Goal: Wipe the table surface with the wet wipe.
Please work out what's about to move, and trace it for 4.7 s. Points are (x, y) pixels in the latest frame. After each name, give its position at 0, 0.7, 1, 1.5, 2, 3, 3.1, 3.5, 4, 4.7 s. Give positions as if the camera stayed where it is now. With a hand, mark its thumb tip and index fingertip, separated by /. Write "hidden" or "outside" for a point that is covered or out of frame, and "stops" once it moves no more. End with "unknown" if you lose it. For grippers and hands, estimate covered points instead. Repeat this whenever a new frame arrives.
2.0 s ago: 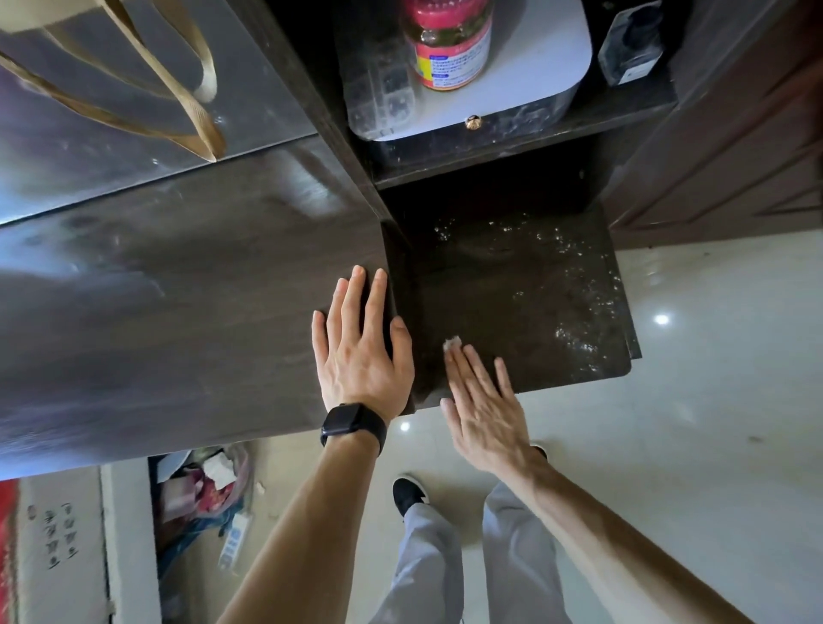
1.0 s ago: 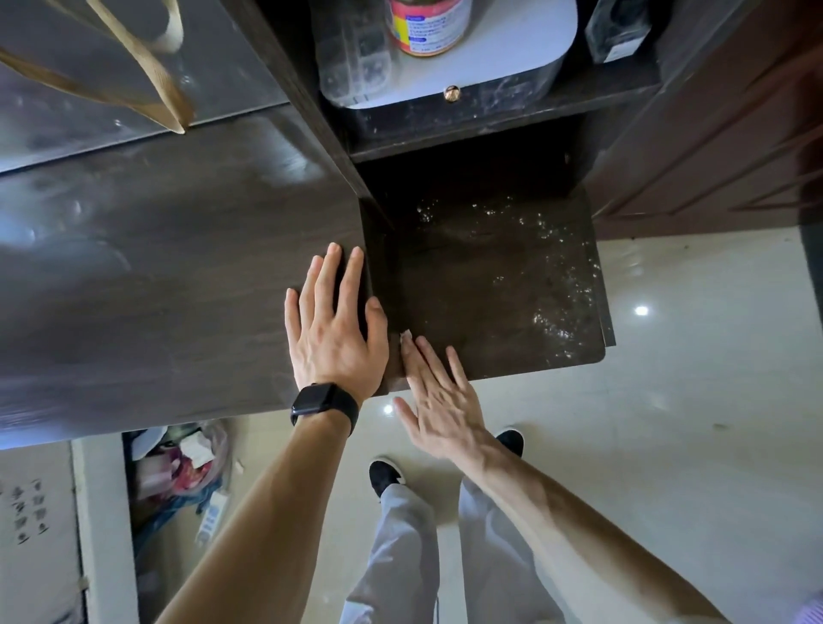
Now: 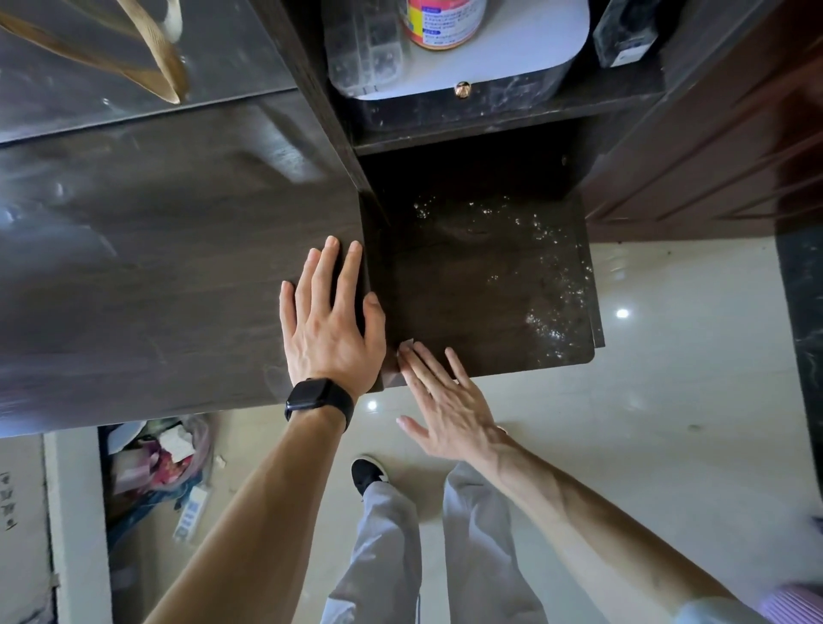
white wet wipe: (408, 347) (426, 273) (475, 288) (549, 303) (521, 259) (437, 220) (428, 193) (445, 237) (566, 240) (593, 227)
right hand: (402, 414)/(409, 352) (418, 318)/(426, 272) (449, 339)/(473, 295) (506, 332)/(553, 307) (489, 308)/(523, 264) (419, 270)/(440, 221) (418, 237)/(435, 192) (428, 285)/(450, 238) (506, 259)/(570, 243) (532, 252)/(594, 239)

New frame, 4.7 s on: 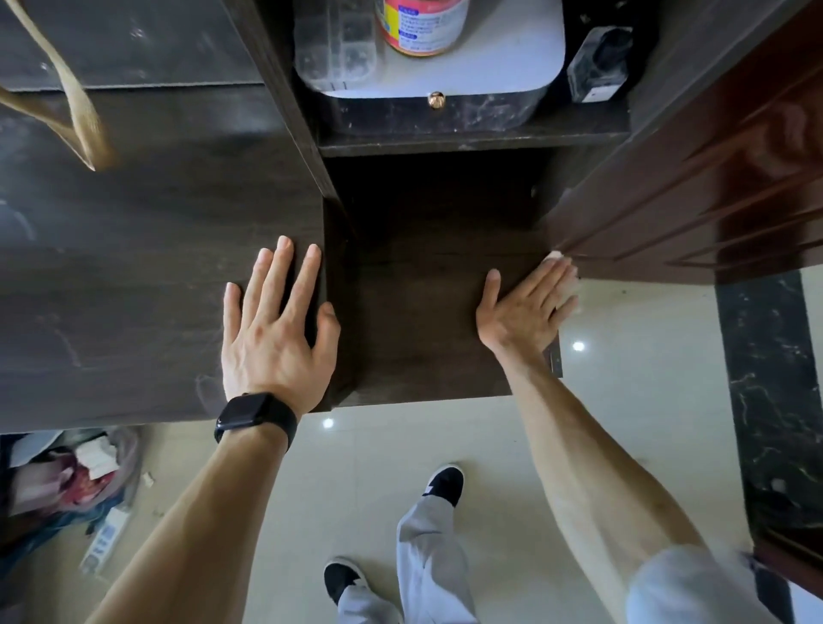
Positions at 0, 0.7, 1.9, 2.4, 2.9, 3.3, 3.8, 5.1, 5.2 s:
white wet wipe: (557, 259) (559, 369) (471, 337) (522, 302) (528, 268) (511, 273) (432, 305) (556, 281) (505, 265)
right hand: (498, 277)/(557, 270) (504, 386)/(561, 376) (435, 385)/(472, 340) (482, 337)/(523, 307) (487, 297)/(529, 273) (482, 312)/(515, 274) (432, 357)/(439, 305) (518, 309)/(558, 288) (467, 298)/(506, 273)

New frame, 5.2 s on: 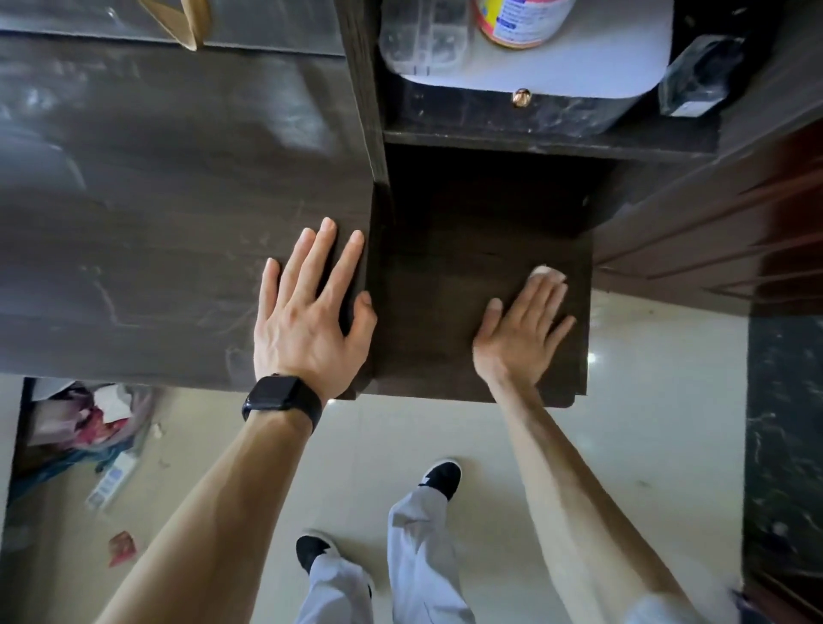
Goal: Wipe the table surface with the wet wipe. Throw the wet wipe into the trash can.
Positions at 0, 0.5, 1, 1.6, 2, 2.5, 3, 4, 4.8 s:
white wet wipe: (547, 274) (582, 334) (382, 349) (384, 383) (339, 383) (359, 507) outside outside outside
left hand: (358, 294)/(349, 234) (359, 291)/(350, 233) (331, 300)/(311, 246) (365, 300)/(355, 236) (364, 301)/(352, 236) (367, 351)/(376, 293) outside unknown
right hand: (502, 302)/(546, 282) (544, 361)/(588, 340) (390, 422)/(387, 355) (363, 423)/(376, 386) (319, 420)/(332, 386) (363, 540)/(365, 490) outside unknown

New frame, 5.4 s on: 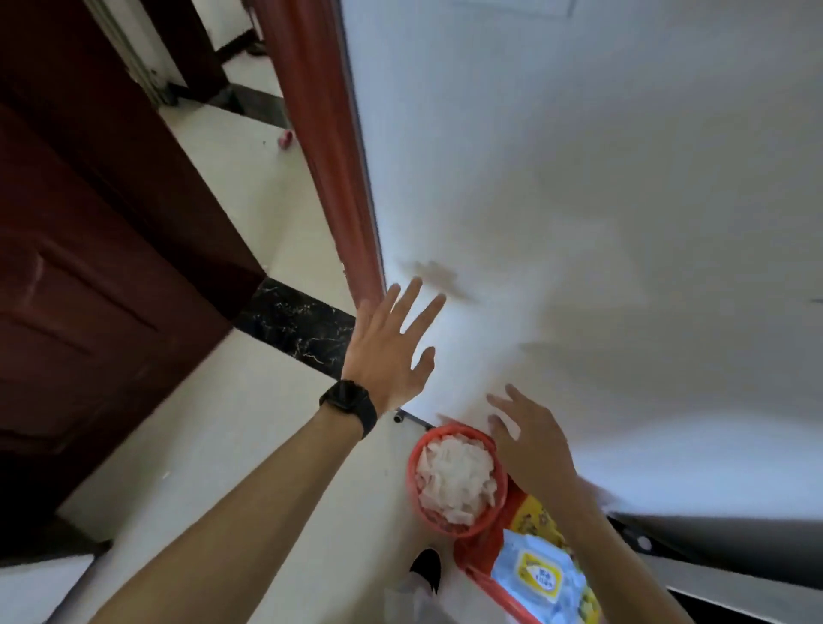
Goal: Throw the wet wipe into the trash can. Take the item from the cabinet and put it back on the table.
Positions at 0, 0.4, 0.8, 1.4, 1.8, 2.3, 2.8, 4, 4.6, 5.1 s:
left hand: (431, 346)/(438, 290) (125, 475)/(107, 421) unknown
right hand: (491, 417)/(485, 393) (208, 405)/(208, 376) unknown

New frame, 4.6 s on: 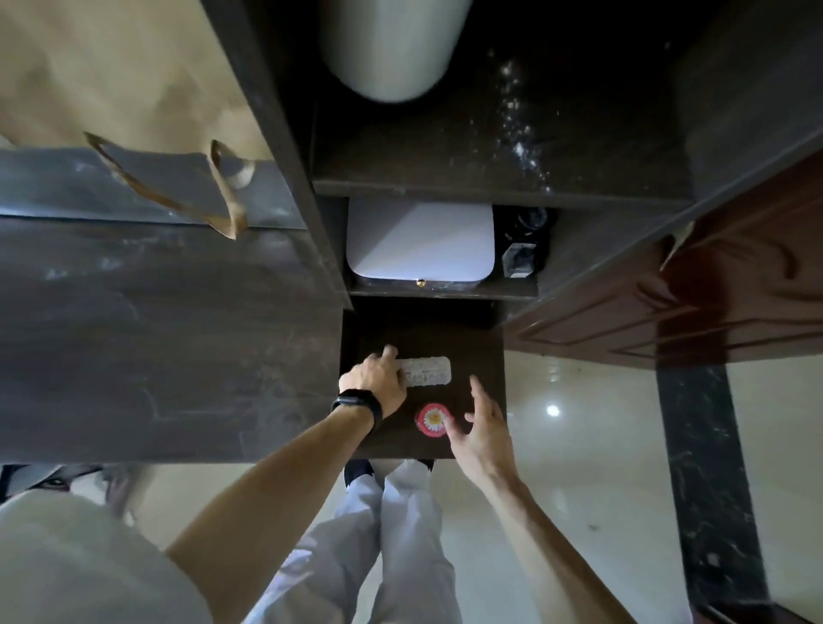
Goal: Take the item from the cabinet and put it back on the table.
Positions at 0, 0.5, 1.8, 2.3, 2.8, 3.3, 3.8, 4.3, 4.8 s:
white-lidded storage box: (420, 242) (422, 242) (125, 323) (100, 281) (98, 258) stops
small square glass bottle: (519, 259) (519, 259) (519, 259) (519, 259) (519, 259) (519, 259) (520, 259) (533, 347) (564, 387)
wide black bottle: (527, 223) (527, 223) (527, 223) (527, 223) (527, 223) (527, 223) (527, 223) (527, 223) (514, 249)
left hand: (401, 366)/(392, 348) (346, 272)/(301, 159) (34, 347)/(35, 335) (19, 294)/outside (96, 309)/(90, 265) (289, 378)/(306, 340) (429, 350)/(424, 279) (517, 275)/(486, 215) (529, 276)/(502, 234)
right hand: (443, 415)/(474, 374) (474, 255)/(471, 277) (230, 370)/(244, 323) (199, 358)/(218, 307) (200, 357)/(217, 311) (394, 405)/(404, 367) (489, 288)/(531, 243) (529, 358)/(550, 327) (557, 390)/(575, 366)

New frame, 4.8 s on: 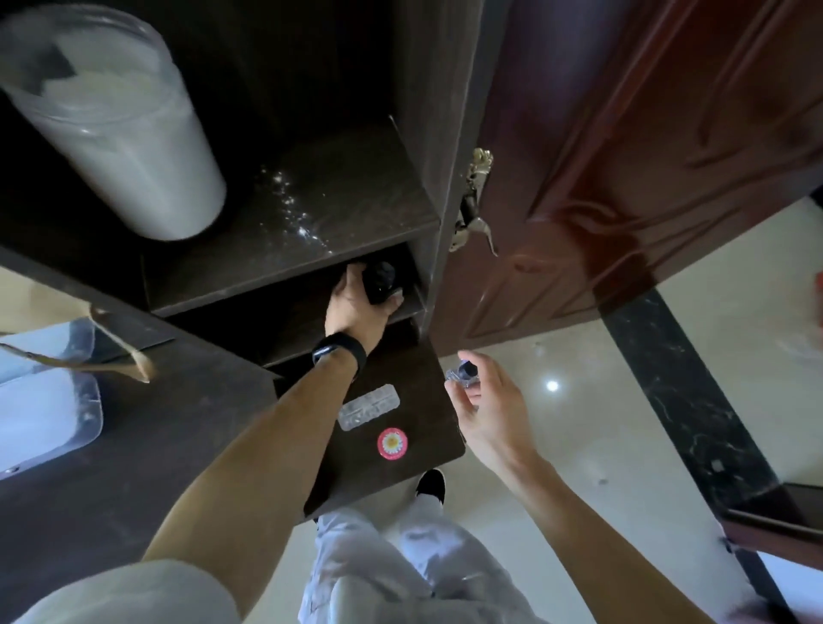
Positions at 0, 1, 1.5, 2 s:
small square glass bottle: (463, 374) (252, 415) (246, 405) (228, 328)
wide black bottle: (379, 280) (168, 446) (168, 426) (154, 344)
left hand: (401, 296)/(370, 271) (188, 468)/(155, 433) (205, 483)/(181, 437) (190, 392)/(172, 350)
right hand: (449, 380)/(459, 356) (227, 441)/(241, 397) (241, 467)/(228, 410) (218, 388)/(210, 333)

